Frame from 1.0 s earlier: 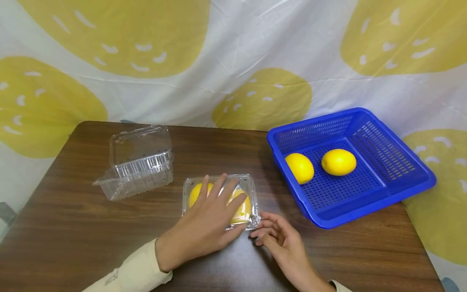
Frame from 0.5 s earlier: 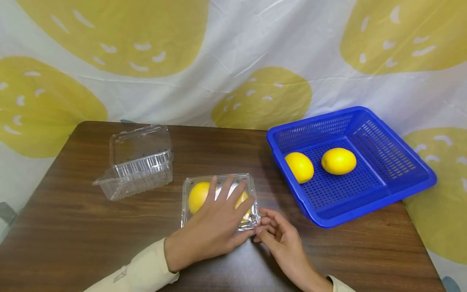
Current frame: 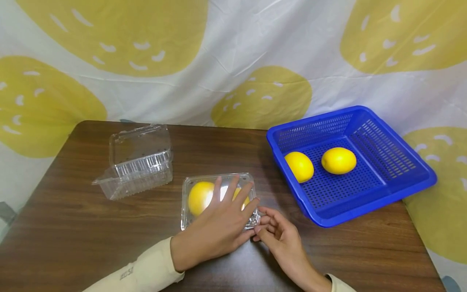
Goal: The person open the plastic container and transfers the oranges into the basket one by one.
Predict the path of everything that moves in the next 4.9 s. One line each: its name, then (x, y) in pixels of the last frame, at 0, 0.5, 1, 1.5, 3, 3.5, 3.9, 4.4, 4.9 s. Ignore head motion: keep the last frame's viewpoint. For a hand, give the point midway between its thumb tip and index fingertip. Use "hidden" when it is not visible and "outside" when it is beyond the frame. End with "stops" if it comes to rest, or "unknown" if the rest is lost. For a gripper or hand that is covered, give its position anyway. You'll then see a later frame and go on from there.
left hand: (259, 211) (256, 209) (257, 207) (255, 207) (258, 203) (258, 204) (253, 205) (244, 207) (237, 207)

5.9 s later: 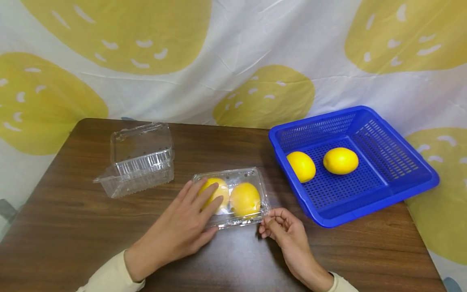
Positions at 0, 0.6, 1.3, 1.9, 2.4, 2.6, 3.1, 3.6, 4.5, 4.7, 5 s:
clear plastic clamshell container: (230, 198) (230, 198) (230, 198) (231, 197) (231, 196) (232, 196) (233, 196) (231, 197) (228, 191) (228, 188) (228, 186)
left hand: (223, 209) (217, 210) (214, 209) (213, 207) (212, 204) (211, 201) (206, 187) (200, 178) (197, 161) (197, 159) (198, 156)

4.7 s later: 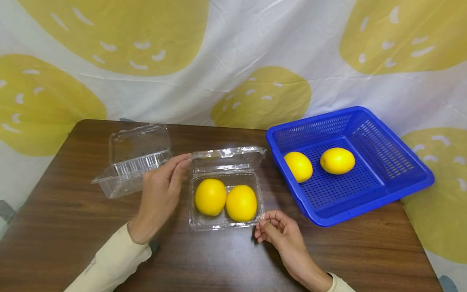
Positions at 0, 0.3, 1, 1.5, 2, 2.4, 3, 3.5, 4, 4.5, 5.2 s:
clear plastic clamshell container: (226, 188) (226, 186) (226, 184) (225, 180) stops
left hand: (194, 159) (196, 156) (199, 157) (199, 159) (199, 157) (200, 159) (201, 165) (199, 177) (198, 185) (199, 191) (201, 197)

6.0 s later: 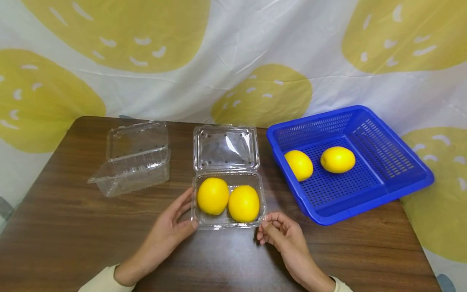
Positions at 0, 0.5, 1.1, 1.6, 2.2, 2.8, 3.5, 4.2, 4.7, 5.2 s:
right hand: (262, 219) (270, 216) (270, 212) (265, 206) (253, 203) (240, 198) (231, 195) (221, 194) stops

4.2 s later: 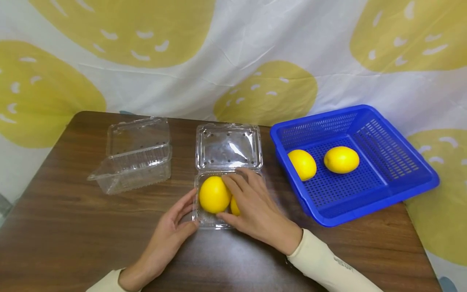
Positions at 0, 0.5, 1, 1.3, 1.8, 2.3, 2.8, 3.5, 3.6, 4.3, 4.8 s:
yellow orange: (215, 195) (214, 194) (215, 195) (215, 195) (216, 195) (220, 195) (228, 195) (242, 194) (244, 193) (269, 183) (288, 175)
right hand: (223, 194) (220, 193) (220, 194) (220, 194) (221, 195) (226, 195) (233, 196) (246, 195) (249, 195) (272, 185) (289, 177)

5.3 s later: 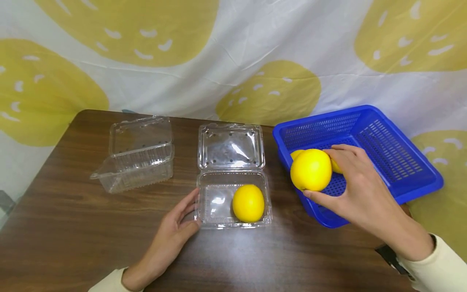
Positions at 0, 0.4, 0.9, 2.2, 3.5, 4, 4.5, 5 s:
yellow orange: (311, 170) (322, 171) (327, 177) (334, 185) stops
right hand: (310, 175) (320, 174) (326, 178) (331, 186) (310, 181) (294, 185) (277, 191) (263, 194)

